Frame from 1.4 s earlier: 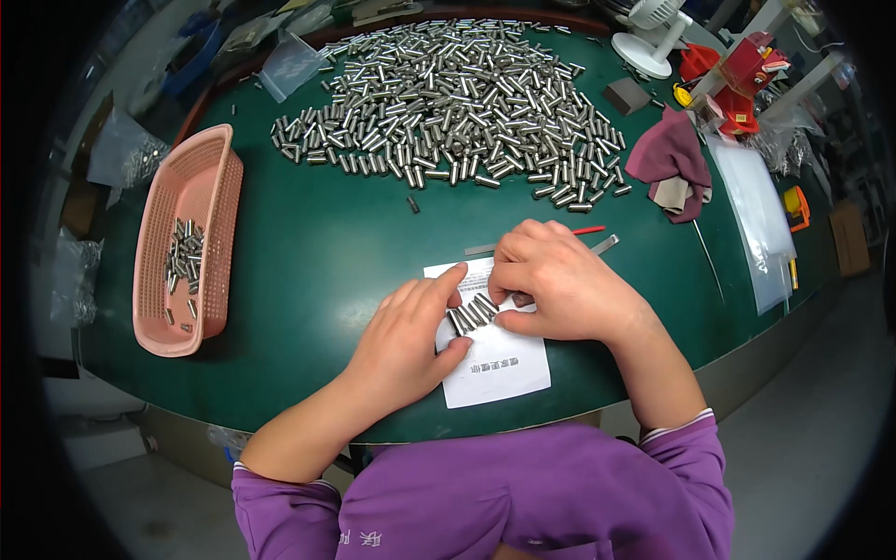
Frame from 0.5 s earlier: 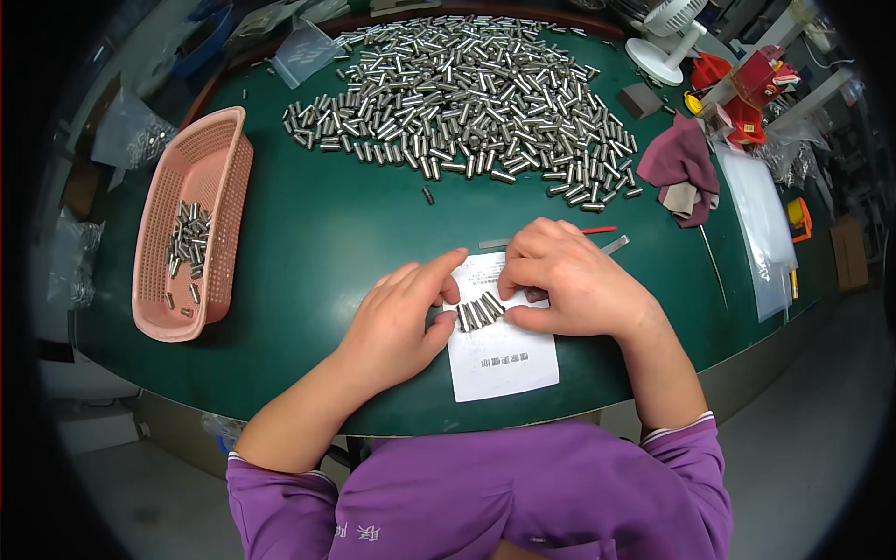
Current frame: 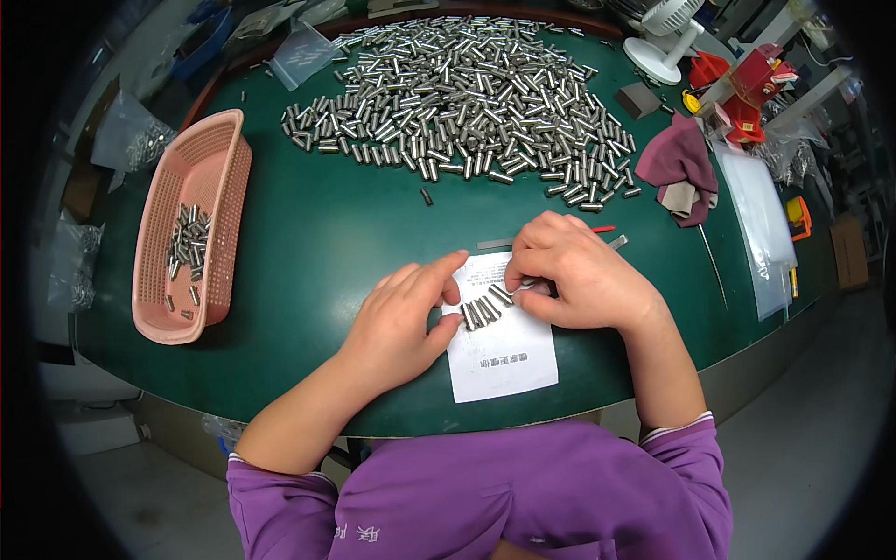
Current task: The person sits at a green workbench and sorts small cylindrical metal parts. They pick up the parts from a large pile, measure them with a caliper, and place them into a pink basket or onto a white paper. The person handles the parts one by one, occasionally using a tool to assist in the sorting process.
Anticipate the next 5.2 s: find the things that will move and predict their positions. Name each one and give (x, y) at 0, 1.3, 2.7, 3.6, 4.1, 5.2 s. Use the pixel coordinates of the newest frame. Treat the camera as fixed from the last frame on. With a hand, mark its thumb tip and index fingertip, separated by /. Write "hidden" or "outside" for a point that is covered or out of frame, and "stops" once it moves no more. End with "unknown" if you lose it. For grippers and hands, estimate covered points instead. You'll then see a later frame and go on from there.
flat metal file with red handle: (546, 235) (536, 221) (539, 225) (539, 230) (520, 256) (479, 287)
small steel cylinder: (466, 318) (448, 277) (471, 322) stops
small steel cylinder: (475, 315) (475, 315) (475, 315) (438, 265) (453, 272) (447, 278)
left hand: (450, 320)/(464, 256) (451, 297)/(439, 260) (473, 341)/(459, 301) (445, 284)/(427, 248) (455, 293)/(442, 257) (451, 298)/(432, 264)
right hand: (529, 297)/(522, 286) (533, 222)/(536, 223) (531, 226)/(533, 201) (531, 231)/(532, 207) (509, 263)/(511, 250) (473, 289)/(474, 267)

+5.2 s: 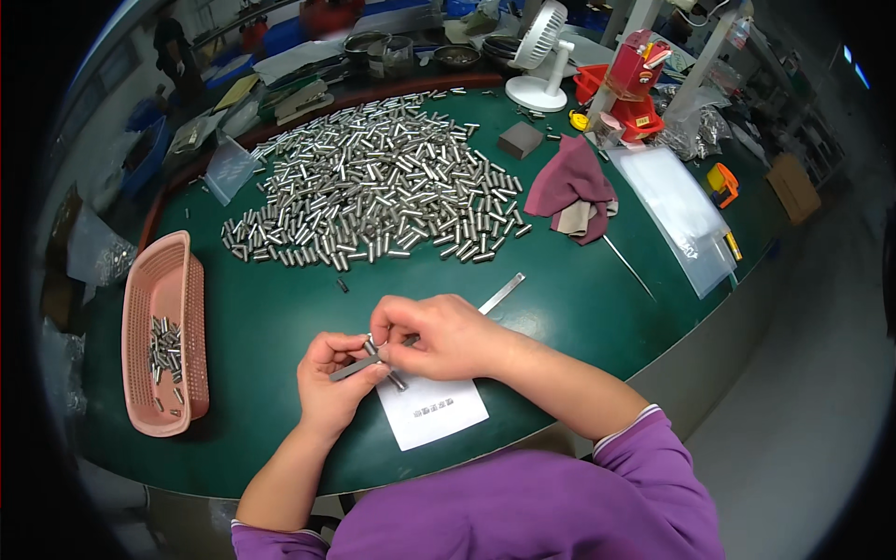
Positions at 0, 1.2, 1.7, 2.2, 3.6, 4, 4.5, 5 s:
flat metal file with red handle: (395, 351) (407, 335) (422, 320) (400, 345) (436, 292) (409, 329) (401, 360) (427, 331)
small steel cylinder: (372, 349) (384, 349) (377, 352) (377, 347) (372, 344) (381, 349) (387, 364) (393, 379)
left hand: (381, 365)/(358, 340) (393, 364)/(372, 336) (392, 370)/(368, 341) (389, 364)/(367, 334) (388, 360)/(367, 329) (407, 367)/(380, 340) (358, 360)/(358, 341) (371, 382)/(380, 358)
right hand: (389, 354)/(386, 335) (402, 339)/(404, 320) (417, 326)/(418, 310) (398, 347)/(399, 325) (419, 307)/(418, 288) (385, 353)/(390, 322) (399, 379)/(399, 361) (432, 342)/(422, 326)

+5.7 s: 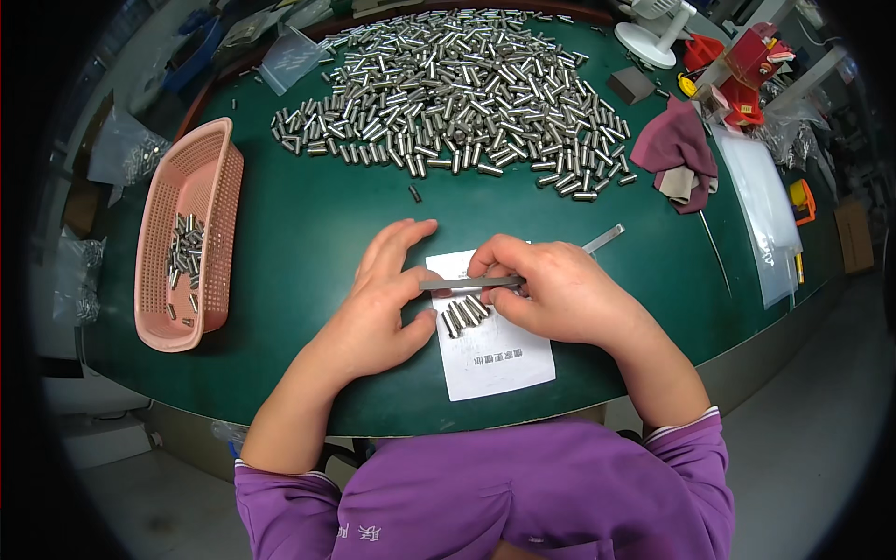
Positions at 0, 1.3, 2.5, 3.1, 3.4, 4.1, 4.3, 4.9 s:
flat metal file with red handle: (497, 281) (505, 261) (512, 247) (474, 280) (471, 278) (505, 252) (473, 281) (478, 276)
small steel cylinder: (472, 311) (472, 311) (438, 267) (454, 276) stops
left hand: (422, 314)/(439, 289) (473, 327)/(456, 293) (446, 288)/(427, 254) (463, 302)/(444, 267) (460, 299)/(441, 263) stops
right hand: (497, 297)/(485, 270) (503, 273)/(492, 250) (509, 249)/(508, 232) (470, 277)/(475, 253) (471, 272)/(474, 251) (502, 251)/(506, 227) (475, 274)/(477, 248) (479, 269)/(482, 241)

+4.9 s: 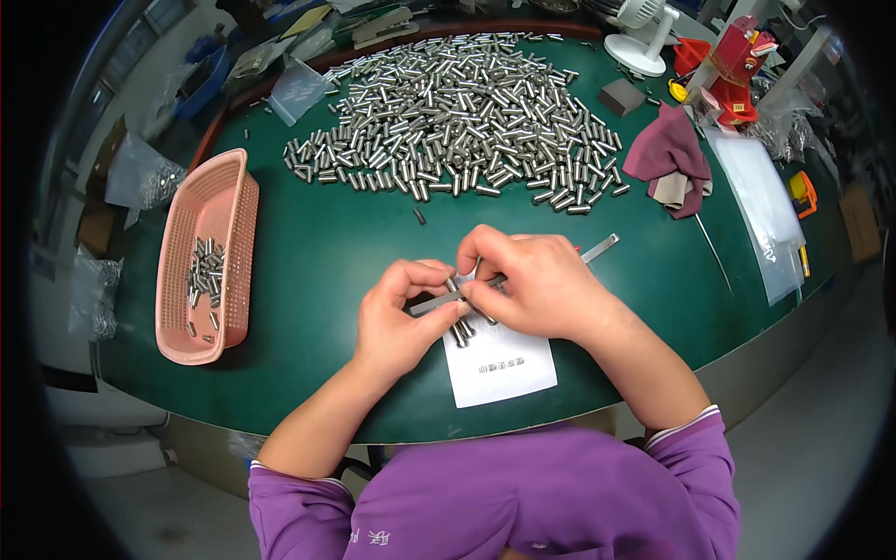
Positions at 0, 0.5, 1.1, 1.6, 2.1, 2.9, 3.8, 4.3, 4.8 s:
flat metal file with red handle: (479, 290) (503, 270) (511, 264) (493, 267) (537, 240) (496, 300) (505, 281) (504, 279) (507, 272)
small steel cylinder: (456, 336) (456, 336) (456, 336) (456, 336) (456, 336) (456, 336) (455, 337) (465, 332) (473, 326)
small steel cylinder: (462, 332) (462, 332) (462, 332) (462, 332) (462, 332) (462, 332) (461, 330) (470, 326) (478, 318)
small steel cylinder: (468, 328) (468, 328) (468, 328) (468, 328) (468, 328) (468, 328) (468, 328) (476, 320) (483, 311)
small steel cylinder: (454, 288) (453, 287) (453, 289) (448, 286) (476, 318) (475, 323) (475, 323) (483, 316) (489, 306)
small steel cylinder: (489, 318) (489, 318) (489, 318) (489, 318) (489, 318) (481, 320) (486, 313) (492, 305) (494, 300)
left hand: (461, 308)/(439, 279) (460, 308)/(437, 281) (460, 310)/(436, 282) (455, 306)/(428, 278) (474, 335)/(461, 309) (423, 330)/(436, 309) (435, 337)/(446, 316) (446, 336)/(453, 313) (456, 333)/(461, 307)
right hand: (480, 283)/(481, 258) (496, 272)/(499, 247) (498, 273)/(501, 246) (499, 266)/(500, 242) (519, 239)/(517, 220) (503, 310)/(484, 290) (513, 290)/(497, 270) (513, 288)/(497, 268) (515, 282)/(499, 262)

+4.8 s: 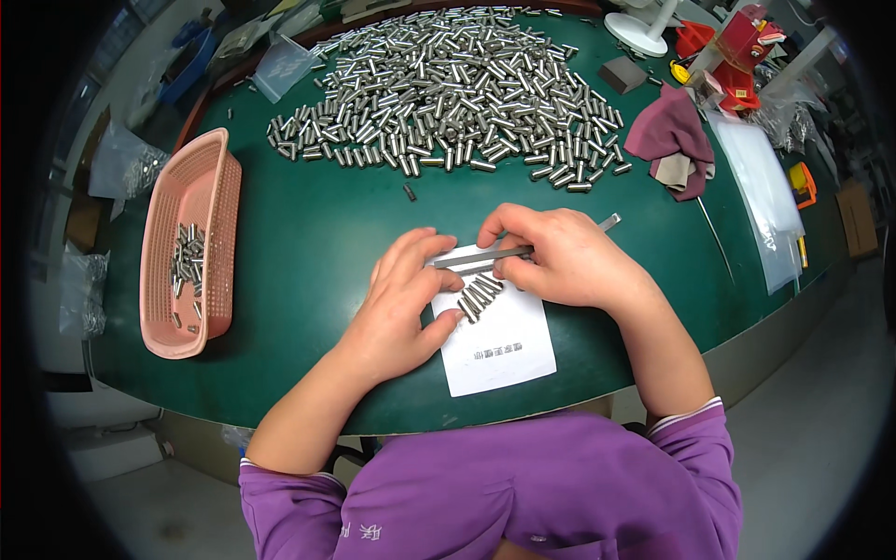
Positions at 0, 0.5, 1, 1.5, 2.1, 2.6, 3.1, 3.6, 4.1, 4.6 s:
flat metal file with red handle: (504, 252) (502, 257) (494, 263) (487, 268) (492, 257) (514, 218) stops
small steel cylinder: (468, 309) (467, 310) (458, 317) (450, 319) (447, 320) (447, 324) (453, 327) (457, 312) (457, 303) (457, 303)
small steel cylinder: (473, 301) (473, 304) (464, 311) (457, 314) (455, 317) (452, 318) (453, 319) (453, 303) (450, 291) (450, 291)
small steel cylinder: (479, 294) (480, 297) (473, 305) (466, 308) (464, 311) (463, 313) (458, 310) (453, 294) (450, 283) (451, 283)
small steel cylinder: (484, 288) (484, 290) (476, 299) (470, 304) (467, 307) (464, 307) (456, 302) (453, 285) (447, 273) (449, 275)
small steel cylinder: (490, 281) (490, 284) (484, 294) (478, 298) (475, 300) (471, 301) (459, 294) (453, 277) (446, 265) (447, 266)
left hand: (449, 316)/(454, 288) (446, 313)/(469, 289) (441, 311)/(462, 293) (426, 307)/(453, 295) (412, 314)/(453, 299) (428, 333)/(464, 300) (438, 335)/(458, 273) (436, 320)/(454, 262) (432, 307)/(445, 249) (430, 309)/(444, 254)
right hand: (512, 263)/(495, 242) (507, 268)/(489, 244) (501, 274)/(482, 251) (495, 278)/(476, 255) (499, 265)/(482, 241) (518, 223)/(502, 208) stops

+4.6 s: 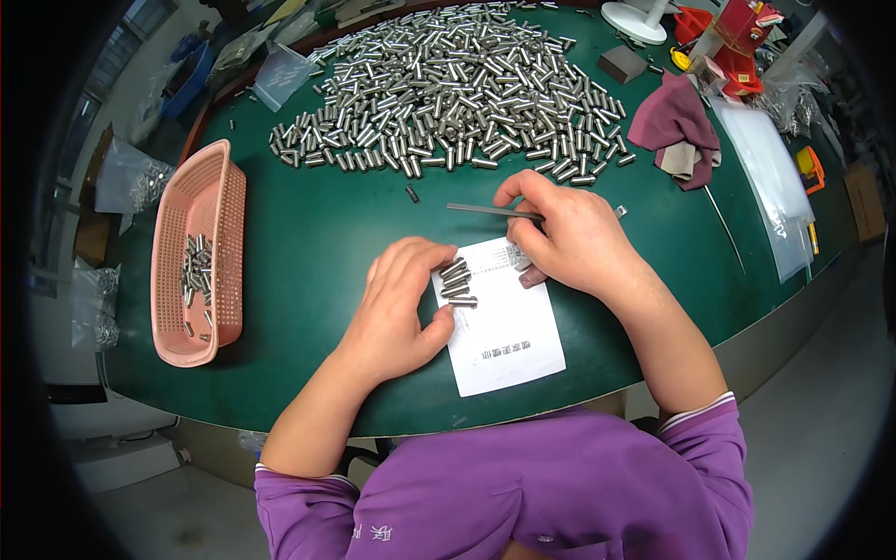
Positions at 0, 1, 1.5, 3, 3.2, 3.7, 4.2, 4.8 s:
flat metal file with red handle: (518, 213) (518, 214) (518, 215) (517, 217) (516, 216) (518, 208) (499, 211) (505, 207)
small steel cylinder: (463, 302) (462, 322) (460, 337) (462, 317) (461, 316) stops
small steel cylinder: (456, 291) (460, 313) (460, 327) (460, 309) (459, 308) stops
small steel cylinder: (456, 283) (462, 304) (464, 317) (461, 299) (461, 298) stops
small steel cylinder: (455, 274) (463, 295) (467, 309) (462, 289) (460, 288) stops
small steel cylinder: (452, 266) (463, 287) (468, 300) (460, 283) (459, 280) stops
left hand: (437, 309)/(448, 254) (444, 332)/(465, 253) (448, 344)/(476, 267) (446, 327)/(462, 245) (444, 325)/(461, 244) (442, 318)/(458, 242) (438, 309)/(452, 252) (436, 312)/(453, 259)
right hand: (523, 223)/(510, 204) (521, 229)/(510, 205) (521, 227)/(509, 206) (520, 229)/(509, 206) (520, 229)/(508, 207) (520, 218)/(510, 200) (509, 220)/(488, 196) (549, 275)/(535, 261)

